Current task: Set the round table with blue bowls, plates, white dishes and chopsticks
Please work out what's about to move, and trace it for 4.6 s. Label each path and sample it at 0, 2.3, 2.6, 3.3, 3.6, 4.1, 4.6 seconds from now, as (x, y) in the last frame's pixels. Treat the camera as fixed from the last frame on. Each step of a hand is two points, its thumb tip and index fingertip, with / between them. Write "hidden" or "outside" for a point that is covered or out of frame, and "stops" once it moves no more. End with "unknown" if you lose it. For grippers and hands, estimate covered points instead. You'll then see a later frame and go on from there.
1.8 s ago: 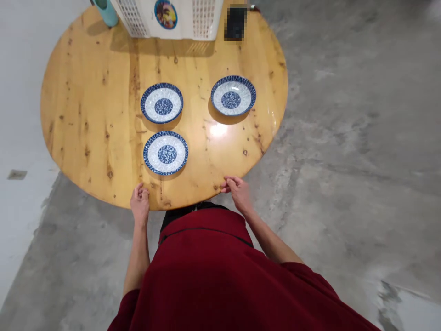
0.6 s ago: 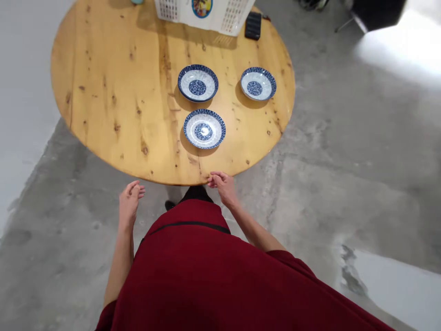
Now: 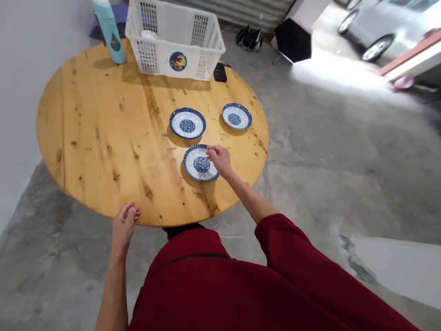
blue and white patterned plate: (187, 123) (142, 136) (119, 148) stops
left hand: (136, 207)/(136, 204) (120, 133)/(122, 126) (103, 138)/(107, 136) (106, 135)/(111, 130) (83, 142)/(88, 140) (73, 162)/(80, 158) (77, 191)/(86, 188)
right hand: (210, 152)/(206, 150) (153, 151)/(157, 151) (128, 165)/(133, 165) (118, 171)/(121, 166) (134, 184)/(137, 185) (137, 185)/(140, 185) (136, 191)/(137, 188)

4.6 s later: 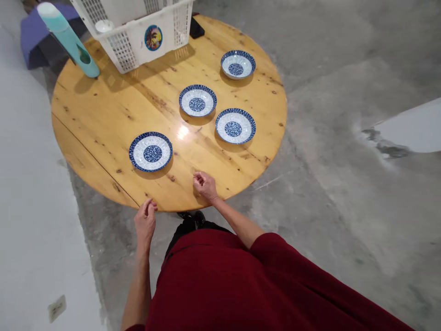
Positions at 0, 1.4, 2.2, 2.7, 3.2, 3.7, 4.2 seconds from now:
left hand: (152, 204)/(153, 200) (100, 230)/(107, 223) (121, 164)/(125, 158) (133, 151)/(134, 156) (134, 151)/(133, 155) (133, 151)/(137, 154) (133, 151)/(137, 154)
right hand: (195, 180)/(192, 178) (197, 182)/(196, 181) (200, 173)/(199, 176) (200, 168)/(199, 172) (201, 168)/(200, 171) (222, 150)/(217, 153) (228, 137)/(224, 138)

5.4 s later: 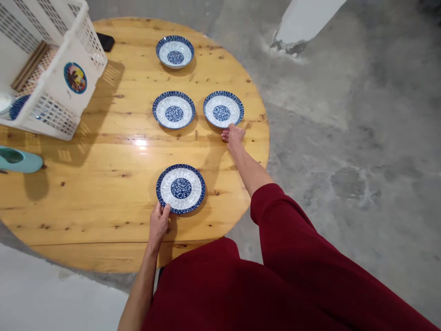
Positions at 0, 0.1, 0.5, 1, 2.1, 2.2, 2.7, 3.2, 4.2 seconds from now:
blue and white patterned plate: (181, 188) (180, 190) (182, 194) (180, 200) stops
blue and white patterned plate: (174, 110) (174, 110) (177, 117) (133, 163) (88, 196) (90, 196) (88, 192) (86, 191) (84, 194)
left hand: (170, 204)/(170, 202) (170, 204)/(170, 202) (171, 208)/(173, 205) (127, 212)/(130, 210) (81, 218)/(81, 221) (80, 218)/(84, 220) (79, 211)/(84, 215) (81, 211)/(81, 214) (75, 217)/(81, 218)
right hand: (230, 126)/(228, 129) (231, 127)/(227, 130) (191, 128)/(192, 130) (149, 169)/(149, 168) (105, 197)/(107, 199) (108, 199)/(110, 202) (136, 242)/(129, 239) (135, 242)/(128, 240) (134, 246)/(126, 242)

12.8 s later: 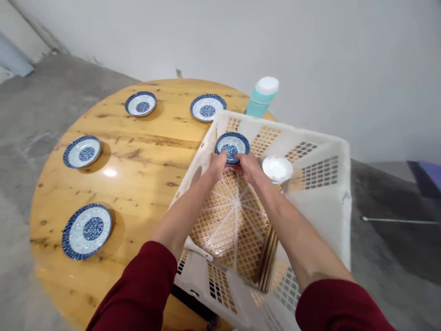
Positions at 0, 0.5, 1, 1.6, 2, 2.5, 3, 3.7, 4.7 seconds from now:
stack of blue patterned bowls: (232, 148) (256, 150) outside outside outside outside (5, 315) outside (89, 173)
right hand: (233, 155)/(234, 151) (253, 166)/(258, 154) unknown

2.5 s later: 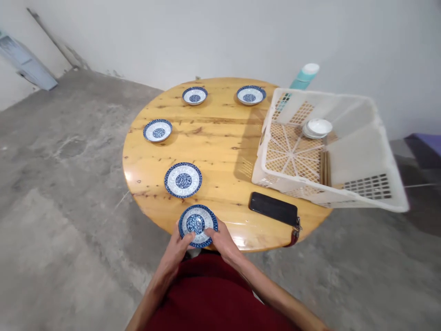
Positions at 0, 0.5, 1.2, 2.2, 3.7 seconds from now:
stack of blue patterned bowls: (198, 226) (158, 215) (130, 200) (180, 133) (199, 121)
left hand: (196, 231)/(190, 221) (150, 218)/(155, 210) (120, 200)/(131, 195) (176, 130)/(180, 132) (193, 113)/(195, 117)
right hand: (206, 232)/(201, 220) (163, 222)/(163, 211) (132, 208)/(137, 198) (178, 137)/(184, 136) (202, 122)/(207, 127)

